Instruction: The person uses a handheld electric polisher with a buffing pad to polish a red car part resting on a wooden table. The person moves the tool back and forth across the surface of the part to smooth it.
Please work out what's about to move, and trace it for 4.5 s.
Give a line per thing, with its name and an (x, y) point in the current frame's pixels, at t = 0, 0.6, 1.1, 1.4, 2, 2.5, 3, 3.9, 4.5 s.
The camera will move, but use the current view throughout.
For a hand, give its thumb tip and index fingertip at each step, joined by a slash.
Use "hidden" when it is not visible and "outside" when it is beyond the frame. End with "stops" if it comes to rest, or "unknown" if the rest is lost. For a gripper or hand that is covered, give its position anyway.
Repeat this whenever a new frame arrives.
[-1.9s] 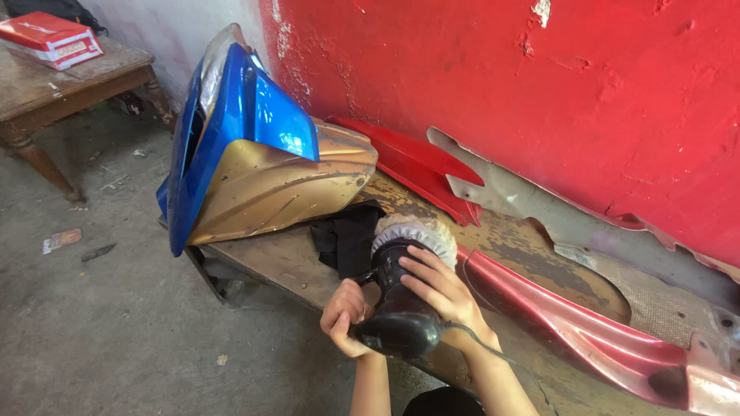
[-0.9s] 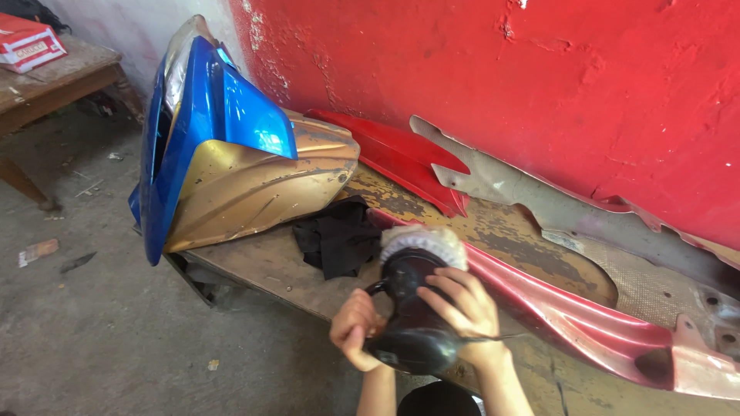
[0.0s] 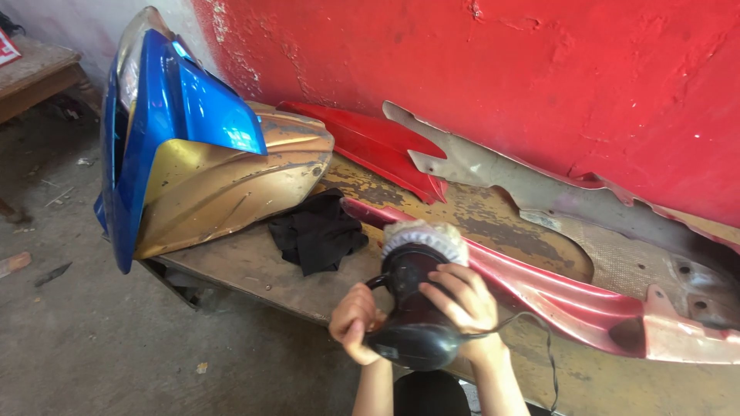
black electric polisher with buffing pad: (416, 298) (429, 294) (440, 305) (432, 303) (479, 308) (464, 314) (499, 312) (509, 318) (552, 328)
left hand: (363, 324)/(367, 327) (377, 317)/(380, 321) (392, 324)/(389, 329) (375, 323)/(380, 328) (428, 322)/(427, 329) (409, 330)/(410, 339) (454, 326)/(446, 330) (475, 327)/(463, 339) (529, 339)/(509, 348)
right hand: (427, 309)/(422, 282) (435, 306)/(439, 282) (454, 305)/(457, 293) (439, 312)/(440, 290) (485, 310)/(494, 294) (467, 321)/(476, 302) (508, 308)/(518, 296) (522, 314)/(533, 303) (557, 322)/(577, 318)

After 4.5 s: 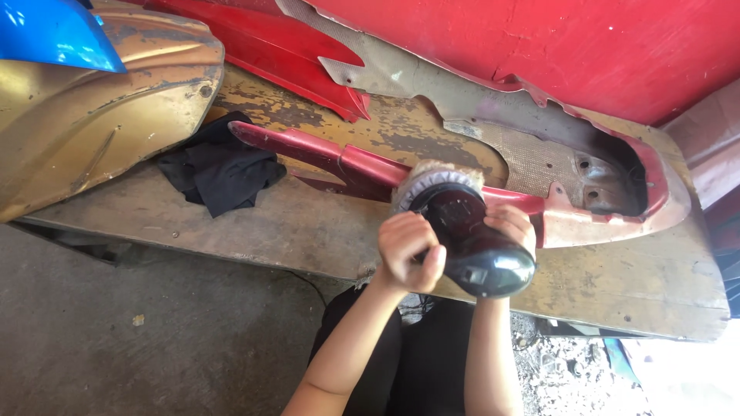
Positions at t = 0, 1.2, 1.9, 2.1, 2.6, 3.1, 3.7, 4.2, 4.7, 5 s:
black electric polisher with buffing pad: (465, 231) (473, 226) (486, 208) (505, 220) (508, 220) (542, 230) (524, 255) (524, 245) (534, 228) (544, 227)
left hand: (439, 245)/(423, 256) (445, 249)/(428, 232) (481, 208)/(454, 198) (503, 225)/(478, 211) (502, 228)/(476, 216) (536, 237)/(515, 226) (509, 268)/(483, 250) (511, 257)/(484, 242) (508, 218)/(494, 218) (509, 212)/(487, 220)
right hand: (471, 224)/(489, 218) (446, 259)/(497, 214) (465, 223)/(501, 176) (486, 241)/(540, 186) (487, 236)/(526, 191) (519, 249)/(566, 214) (495, 276)/(544, 243) (497, 262)/(547, 230) (515, 239)/(567, 204) (521, 241)/(551, 206)

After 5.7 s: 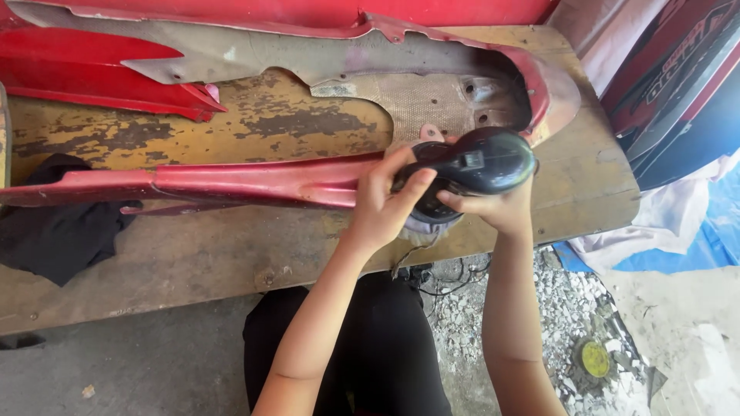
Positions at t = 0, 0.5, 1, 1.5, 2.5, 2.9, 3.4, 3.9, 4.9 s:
black electric polisher with buffing pad: (458, 176) (472, 161) (506, 172) (517, 172) (536, 158) (539, 172) (541, 144) (554, 133) (582, 157)
left hand: (435, 165)/(425, 166) (448, 145)/(435, 157) (504, 176)/(479, 171) (519, 171)/(499, 156) (521, 151)/(507, 140) (533, 156)/(533, 133) (510, 122)/(527, 89) (519, 109)/(536, 79) (550, 132)/(574, 105)
right hand: (442, 195)/(464, 144) (456, 175)/(484, 126) (492, 193)/(513, 146) (500, 192)/(521, 147) (513, 172)/(534, 138) (519, 194)/(553, 160) (523, 157)/(555, 125) (536, 145)/(572, 123) (562, 169)/(597, 141)

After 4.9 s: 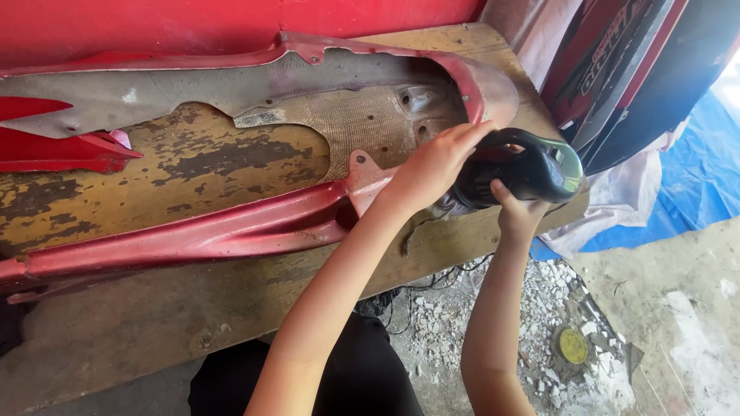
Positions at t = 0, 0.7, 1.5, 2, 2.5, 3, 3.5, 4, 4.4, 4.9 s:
black electric polisher with buffing pad: (509, 170) (508, 174) (503, 169) (487, 169) (470, 162) (465, 171) (452, 182) (431, 198) (411, 198) (372, 228)
left hand: (473, 148)/(492, 119) (465, 154)/(489, 124) (460, 150)/(487, 120) (436, 155)/(461, 119) (420, 149)/(442, 111) (415, 160)/(439, 123) (411, 178)/(415, 140) (411, 175)/(386, 179) (373, 172)/(362, 174) (329, 239)/(329, 215)
right hand: (493, 183)/(524, 150) (492, 185)/(520, 152) (486, 183)/(516, 148) (473, 184)/(505, 151) (462, 178)/(496, 142) (456, 186)/(488, 151) (439, 201)/(464, 160) (415, 214)/(447, 170) (396, 211)/(432, 171) (354, 248)/(405, 203)

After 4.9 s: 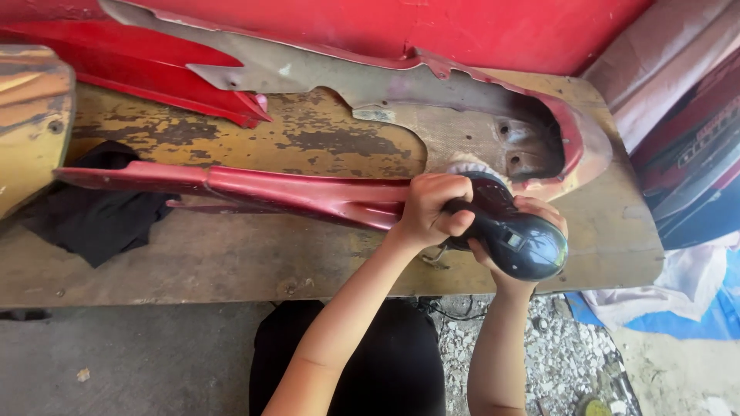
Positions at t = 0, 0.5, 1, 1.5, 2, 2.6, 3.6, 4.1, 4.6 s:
black electric polisher with buffing pad: (495, 222) (464, 228) (442, 221) (444, 228) (423, 236) (410, 229) (365, 201) (354, 204) (311, 234)
left hand: (472, 217)/(454, 203) (442, 230)/(425, 215) (408, 229)/(397, 210) (412, 241)/(401, 221) (392, 256)/(379, 234) (389, 257)/(372, 230) (336, 215)/(322, 205) (317, 224)/(317, 216) (255, 282)/(283, 269)
right hand: (468, 237)/(526, 209) (437, 248)/(491, 215) (415, 234)/(466, 205) (420, 246)/(469, 216) (400, 259)/(447, 224) (395, 253)/(447, 215) (357, 228)/(396, 169) (342, 230)/(389, 174) (345, 228)/(352, 217)

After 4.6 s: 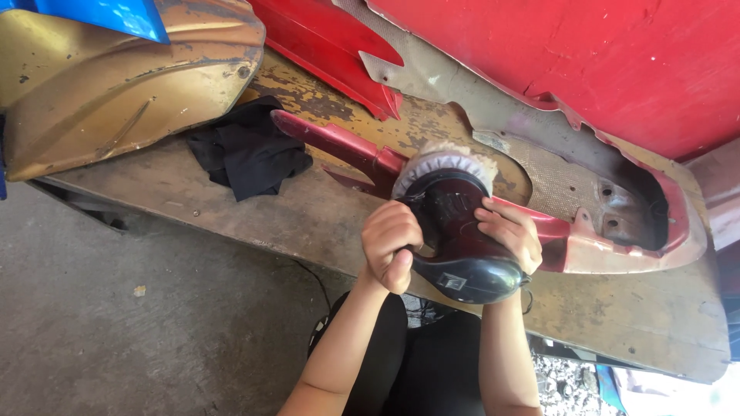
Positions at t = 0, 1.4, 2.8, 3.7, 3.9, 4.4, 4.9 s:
black electric polisher with buffing pad: (453, 225) (340, 205) (308, 197) (300, 198) (306, 190) (296, 198) (272, 185)
left hand: (410, 250)/(412, 248) (269, 244)/(292, 239) (235, 239)/(259, 232) (225, 238)/(249, 232) (225, 229)/(251, 223) (218, 237)/(243, 231) (188, 225)/(217, 220)
right hand: (483, 231)/(487, 223) (355, 210)/(347, 213) (321, 207)/(314, 207) (308, 210)/(299, 211) (315, 201)/(306, 201) (298, 212)/(287, 214) (276, 199)/(264, 202)

